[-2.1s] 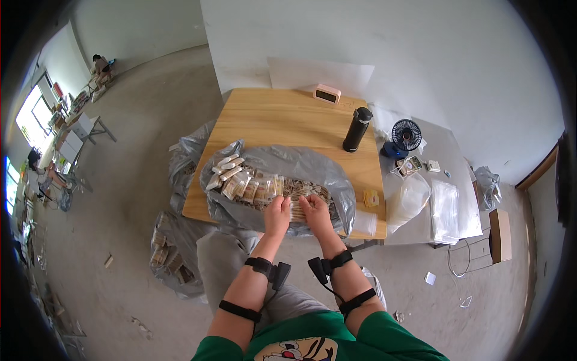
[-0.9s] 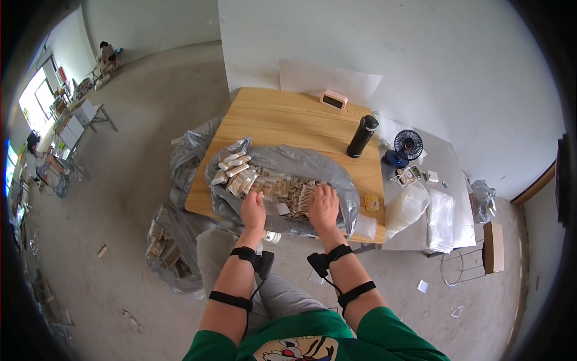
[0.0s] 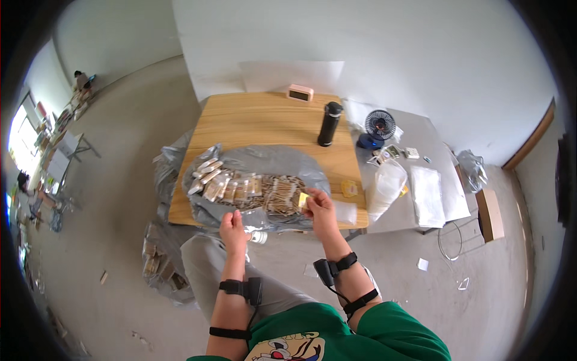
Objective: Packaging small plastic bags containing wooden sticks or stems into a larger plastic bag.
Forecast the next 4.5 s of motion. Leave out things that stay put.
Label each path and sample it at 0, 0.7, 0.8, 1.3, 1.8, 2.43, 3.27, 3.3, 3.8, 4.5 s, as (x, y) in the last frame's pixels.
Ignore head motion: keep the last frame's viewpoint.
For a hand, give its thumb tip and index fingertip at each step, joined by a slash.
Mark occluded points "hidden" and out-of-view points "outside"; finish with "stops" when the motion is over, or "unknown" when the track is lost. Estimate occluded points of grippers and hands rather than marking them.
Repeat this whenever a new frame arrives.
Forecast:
small clear zip bag: (253, 218) (293, 224) (299, 224) (344, 214) hidden hidden hidden hidden hidden hidden
small yellow and white label: (305, 201) (349, 188) stops
left hand: (239, 210)/(237, 222) (277, 213)/(275, 224) (283, 212)/(282, 223) (294, 215)/(290, 222) (249, 205)/(243, 208) (234, 198)/(220, 189) (231, 193)/(228, 188) (230, 194)/(228, 190) (260, 197)/(261, 196) (265, 208)/(268, 214)
right hand: (309, 199)/(307, 193) (353, 190)/(354, 188) (349, 192)/(350, 190) (354, 218)/(359, 213) (335, 214)/(339, 199) (334, 226)/(339, 207) (344, 219)/(346, 203) (345, 218)/(347, 201) (290, 191)/(290, 186) (276, 214)/(273, 207)

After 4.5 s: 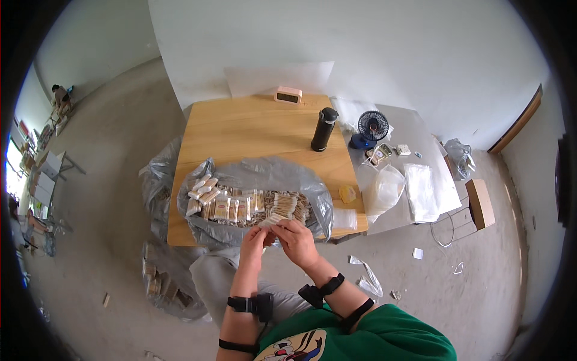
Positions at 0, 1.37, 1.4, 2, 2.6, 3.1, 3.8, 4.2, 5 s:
small clear zip bag: (273, 223) (288, 213) (288, 212) (286, 219) (283, 214) (279, 212) (279, 221) (266, 215) (265, 215)
bunch of wooden cotton swabs: (274, 221) (286, 212) (286, 212) (286, 222) (283, 216) (281, 212) (281, 221) (288, 210) (291, 206)
left hand: (266, 227)/(269, 232) (276, 223)/(270, 222) (273, 221)/(268, 219) (279, 216)/(275, 215) (274, 209)/(271, 213) (262, 209)/(261, 214) (265, 212)/(263, 219) (249, 209)/(248, 215) (256, 204)/(253, 207)
right hand: (279, 233)/(276, 227) (300, 220)/(299, 214) (299, 221)/(298, 213) (290, 211)/(287, 209) (287, 201)/(286, 204) (293, 203)/(288, 205) (288, 207)/(288, 213) (297, 196)/(299, 203) (286, 212)/(277, 214)

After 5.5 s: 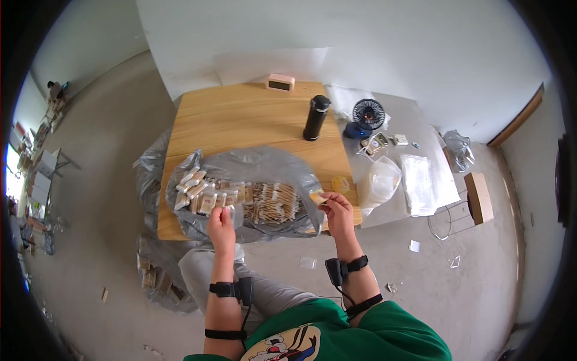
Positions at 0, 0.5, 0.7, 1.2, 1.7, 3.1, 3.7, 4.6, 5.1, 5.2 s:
small clear zip bag: (236, 216) (249, 223) (265, 224) (298, 232) (301, 230) hidden hidden hidden hidden hidden
small yellow and white label: (317, 198) (339, 183) stops
left hand: (228, 208)/(227, 213) (241, 215)/(240, 221) (256, 214)/(258, 220) (280, 217)/(283, 221) (280, 213)/(285, 216) (242, 211)/(233, 199) (237, 203)/(231, 190) (272, 221)/(266, 221) (267, 223)/(272, 229) (270, 225)/(273, 230)
right hand: (328, 199)/(326, 194) (343, 185)/(343, 184) (342, 187)/(343, 185) (339, 219)/(338, 215) (320, 231)/(312, 231) (326, 214)/(328, 199) (337, 205)/(341, 192) (289, 216)/(290, 215) (277, 234)/(275, 227) (279, 232)/(276, 226)

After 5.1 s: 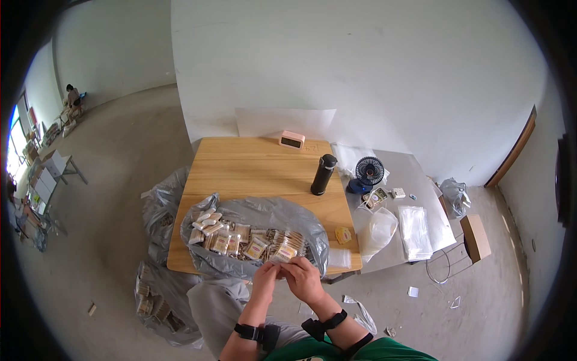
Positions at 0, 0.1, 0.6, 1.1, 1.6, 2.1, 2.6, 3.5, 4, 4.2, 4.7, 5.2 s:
small clear zip bag: (282, 256) (280, 259) (284, 255) (286, 255) (293, 252) (287, 256) (280, 252) (282, 262) (274, 255) (263, 253) (254, 253) (258, 258)
bunch of wooden cotton swabs: (283, 255) (280, 257) (284, 253) (285, 254) (291, 252) (287, 259) (281, 253) (283, 262) (279, 253) (285, 244) (287, 236) hidden
left hand: (277, 263)/(281, 268) (280, 265)/(282, 270) (288, 269)/(285, 269) (291, 270)/(287, 270) (279, 257)/(272, 256) (283, 255)/(280, 253) (272, 243)/(270, 249) (273, 251)/(270, 258) (261, 246)/(260, 254) (247, 245)/(246, 254) (238, 245)/(238, 253) (243, 249)/(243, 258)
right hand: (287, 272)/(286, 265) (289, 270)/(287, 264) (294, 271)/(293, 262) (296, 264)/(298, 254) (303, 260)/(303, 252) (290, 253)/(289, 248) (293, 241)/(291, 239) (290, 251)/(287, 258) (288, 237)/(289, 244) (293, 227)/(295, 233) (295, 230)/(297, 225) (302, 232)/(298, 225)

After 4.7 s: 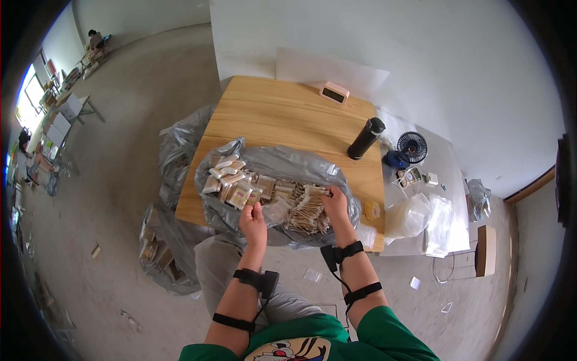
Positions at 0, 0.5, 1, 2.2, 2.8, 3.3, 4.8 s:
small clear zip bag: (275, 213) (278, 220) (282, 227) (319, 236) (362, 234) hidden hidden
small yellow and white label: hidden (327, 192) (340, 215) (371, 209) stops
left hand: (258, 202)/(257, 211) (263, 208)/(262, 217) (266, 213)/(264, 222) (297, 222)/(299, 228) (294, 220)/(297, 227) (261, 210)/(261, 212) (274, 203)/(274, 196)
right hand: (324, 194)/(326, 188) (331, 199)/(328, 190) (348, 221)/(345, 218) (361, 218)/(365, 215) (371, 240)/(377, 237) (348, 234)/(361, 221) (330, 214)/(331, 208)

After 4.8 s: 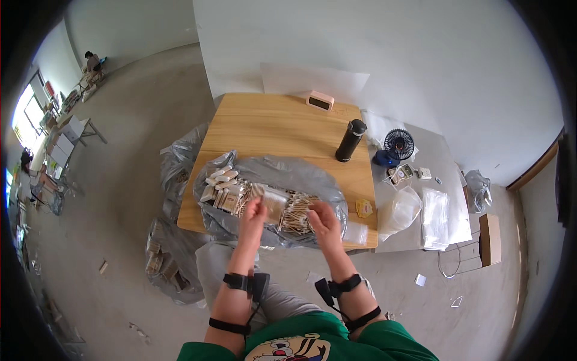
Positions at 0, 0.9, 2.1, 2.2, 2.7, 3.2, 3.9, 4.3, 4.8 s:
small clear zip bag: (273, 207) (279, 229) (294, 221) (295, 222) (291, 225) (286, 220) (287, 228) (288, 229) (270, 216)
bunch of wooden cotton swabs: (273, 208) hidden (293, 220) (295, 224) (291, 227) (289, 221) (289, 228) (289, 229) (290, 213)
left hand: (263, 207)/(263, 201) (279, 230)/(282, 235) (281, 223)/(277, 218) (285, 223)/(281, 220) (282, 218)/(278, 222) (268, 214)/(269, 220) (279, 216)/(274, 221) (276, 216)/(274, 219) (255, 210)/(254, 218)
right hand: (314, 212)/(315, 207) (289, 238)/(287, 229) (308, 227)/(307, 219) (310, 219)/(310, 211) (294, 213)/(293, 215) (298, 215)/(298, 216) (296, 217)/(294, 223) (298, 216)/(292, 224) (298, 196)/(302, 204)

